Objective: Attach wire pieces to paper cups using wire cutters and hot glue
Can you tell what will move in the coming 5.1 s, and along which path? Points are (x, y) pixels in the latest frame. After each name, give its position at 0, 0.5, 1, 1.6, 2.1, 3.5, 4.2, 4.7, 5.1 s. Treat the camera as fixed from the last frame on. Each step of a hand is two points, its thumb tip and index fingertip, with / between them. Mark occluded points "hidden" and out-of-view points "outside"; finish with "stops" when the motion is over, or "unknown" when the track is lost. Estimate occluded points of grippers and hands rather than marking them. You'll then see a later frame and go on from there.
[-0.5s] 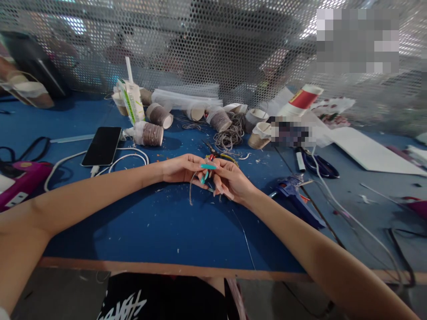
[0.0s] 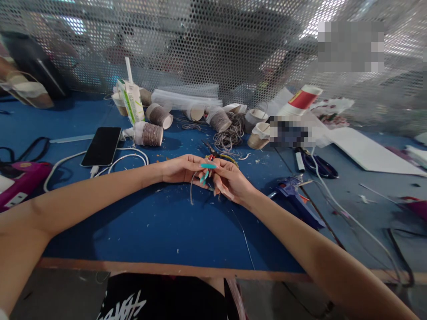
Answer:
twine-wrapped paper cup: (149, 134) (149, 134) (149, 134) (149, 134) (149, 134) (147, 134) (171, 134) (198, 158) (210, 171)
short piece of brown twine wire: (197, 172) (199, 160) (202, 155) (208, 141) (212, 137) (204, 149) (208, 148) (226, 135) (223, 142)
left hand: (205, 165)/(211, 169) (205, 155)/(203, 162) (202, 156)/(203, 158) (202, 152)/(204, 153) (202, 153)/(204, 153) (156, 133)/(144, 126) (173, 144)/(179, 111) (190, 173)/(212, 146) (208, 180)/(227, 151)
right hand: (212, 163)/(217, 170) (217, 153)/(219, 169) (221, 151)/(227, 163) (224, 150)/(234, 160) (229, 145)/(233, 161) (216, 150)/(217, 168) (223, 148)/(223, 166) (257, 140)/(242, 157) (247, 145)/(233, 158)

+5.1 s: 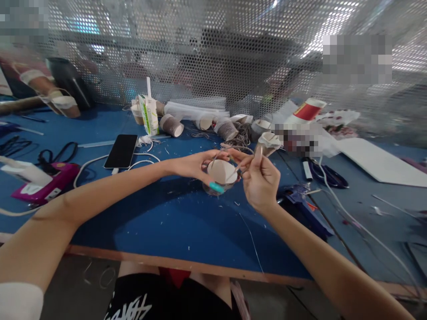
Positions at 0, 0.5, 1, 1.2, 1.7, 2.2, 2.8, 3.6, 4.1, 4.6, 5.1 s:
twine-wrapped paper cup: (220, 176) (220, 180) (220, 180) (220, 180) (220, 180) (220, 183) (220, 188) (216, 191) stops
short piece of brown twine wire: (232, 150) (232, 154) (225, 150) (224, 151) (223, 154) (228, 166) (231, 165) (227, 169) (229, 172) (224, 170) (224, 171)
left hand: (218, 184)/(235, 159) (223, 160)/(224, 171) (218, 163)/(217, 172) (217, 164)/(218, 172) (215, 167)/(212, 175) unknown
right hand: (254, 154)/(240, 165) (249, 154)/(239, 162) (241, 158)/(230, 152) (240, 158)/(229, 159) (237, 157)/(225, 167) (236, 159)/(229, 158) (232, 162)/(221, 158) (219, 170)/(215, 172) (215, 172)/(216, 178) (219, 198)/(207, 175) (246, 190)/(235, 168)

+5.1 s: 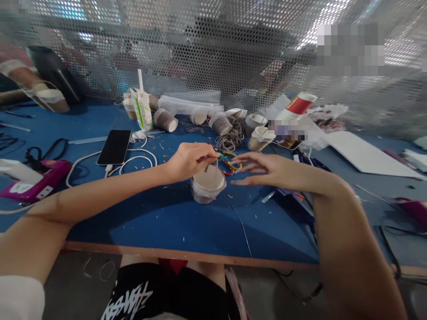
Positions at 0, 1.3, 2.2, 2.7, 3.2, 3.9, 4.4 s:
twine-wrapped paper cup: (208, 185) (186, 173) (202, 163) (204, 164) (203, 161) (199, 160) (199, 162)
short piece of brown twine wire: (217, 165) (210, 171) (218, 193) (215, 190) (207, 188) (202, 190) (203, 188)
left hand: (215, 156)/(216, 159) (205, 158)/(205, 154) (190, 168)/(212, 157) (189, 163)/(212, 154) (190, 153)/(209, 134) (199, 172)/(201, 146) (199, 173)/(205, 149)

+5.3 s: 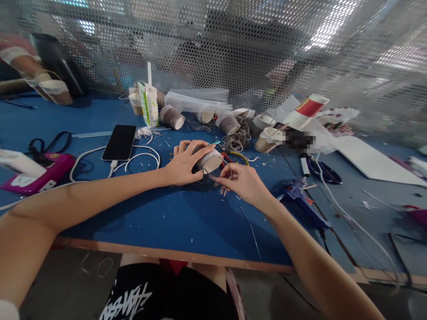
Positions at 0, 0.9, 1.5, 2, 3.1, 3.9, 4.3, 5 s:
twine-wrapped paper cup: (209, 161) (206, 167) stops
short piece of brown twine wire: (213, 179) (225, 173) (227, 176) (227, 177) (229, 177) stops
blue hot glue gun: (298, 196) (298, 196) (298, 196) (298, 196) (268, 171) (249, 166) stops
left hand: (206, 172)/(214, 147) (225, 166)/(226, 162) (228, 166)/(227, 168) (229, 167)/(228, 169) (228, 165)/(226, 166) (228, 164)/(225, 163) stops
right hand: (212, 179)/(223, 179) (226, 173)/(236, 160) (262, 253)/(246, 238) (306, 252)/(313, 236) (254, 175)/(255, 186) (234, 175)/(239, 179) (233, 176)/(240, 179) (236, 178)/(244, 180)

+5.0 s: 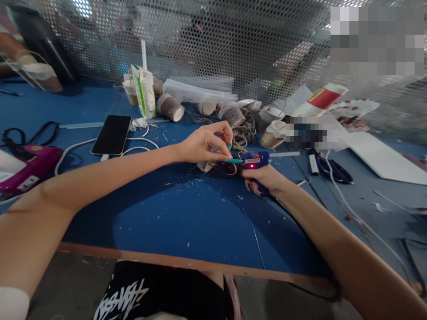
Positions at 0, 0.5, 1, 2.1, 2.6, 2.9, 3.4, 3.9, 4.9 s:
right hand: (239, 176)/(247, 178) (236, 174)/(241, 176) (235, 174)/(242, 176) (238, 174)/(240, 177) (241, 178)/(250, 182) (239, 177)/(248, 181) (238, 177)/(246, 180) (238, 175)/(247, 181) (243, 181)/(253, 186)

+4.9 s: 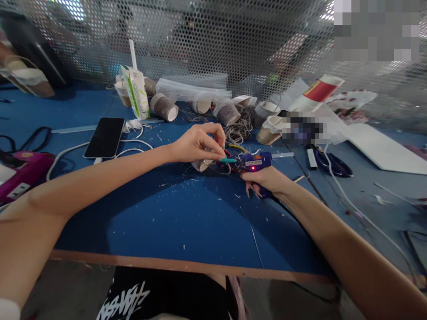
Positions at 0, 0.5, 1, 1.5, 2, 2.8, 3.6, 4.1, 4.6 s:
right hand: (240, 178)/(249, 183) (232, 175)/(238, 179) (230, 174)/(236, 177) (230, 171)/(235, 176) (231, 174)/(240, 177) (233, 174)/(245, 180) (238, 177)/(249, 183) (234, 176)/(245, 182) (234, 176)/(244, 181)

